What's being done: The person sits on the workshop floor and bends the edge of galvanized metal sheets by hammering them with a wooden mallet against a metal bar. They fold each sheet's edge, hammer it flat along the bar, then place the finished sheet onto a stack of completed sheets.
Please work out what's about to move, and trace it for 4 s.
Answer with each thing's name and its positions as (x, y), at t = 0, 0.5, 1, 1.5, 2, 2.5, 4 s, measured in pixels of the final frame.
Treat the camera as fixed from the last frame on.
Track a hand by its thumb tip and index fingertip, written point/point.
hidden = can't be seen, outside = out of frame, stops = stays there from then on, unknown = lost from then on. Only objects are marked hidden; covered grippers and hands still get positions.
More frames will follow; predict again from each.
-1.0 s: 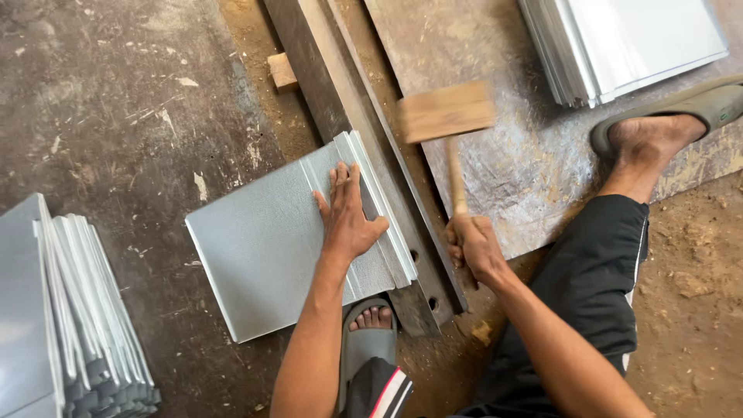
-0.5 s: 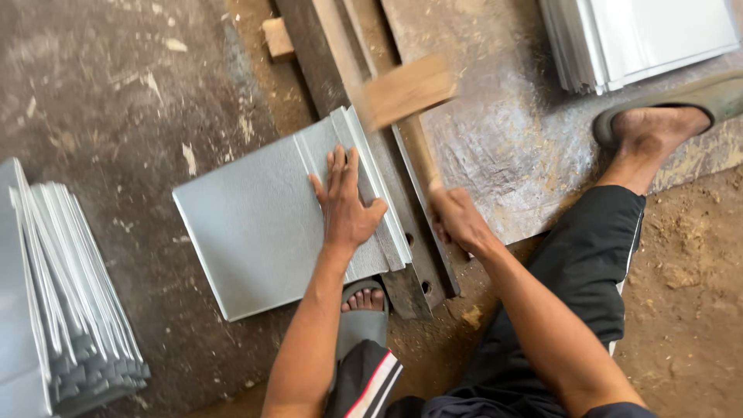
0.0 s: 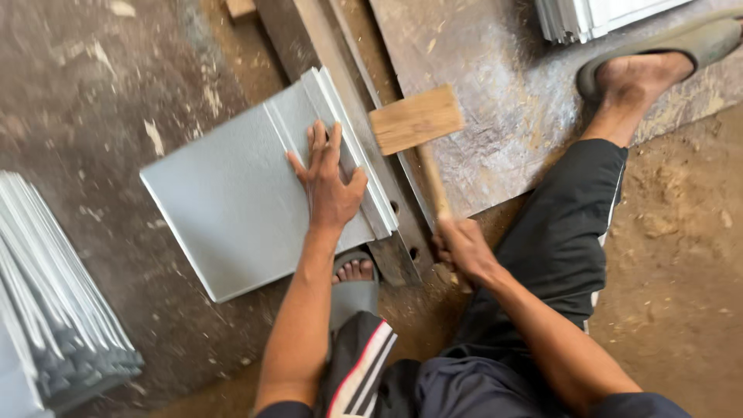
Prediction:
wooden mallet: (418, 128) (445, 158) (462, 178) (659, 192) (652, 285) stops
galvanized metal sheet with folded edge: (267, 188) (266, 189) (268, 184) (266, 184) (180, 161) (161, 170) (161, 170)
steel rail bar: (352, 104) (352, 104) (352, 104) (352, 104) (352, 104) (342, 110) (425, 134)
left hand: (357, 172)/(334, 126) (356, 171)/(342, 127) (356, 171)/(350, 132) (363, 164)/(369, 116) (197, 262)/(212, 220) (386, 236)/(353, 218) (396, 242)/(376, 228)
right hand: (443, 218)/(444, 245) (461, 252)/(459, 277) (475, 275)/(468, 301) (593, 263)/(593, 291) (637, 122)/(658, 124) (399, 277)/(425, 263) (434, 242)/(430, 228)

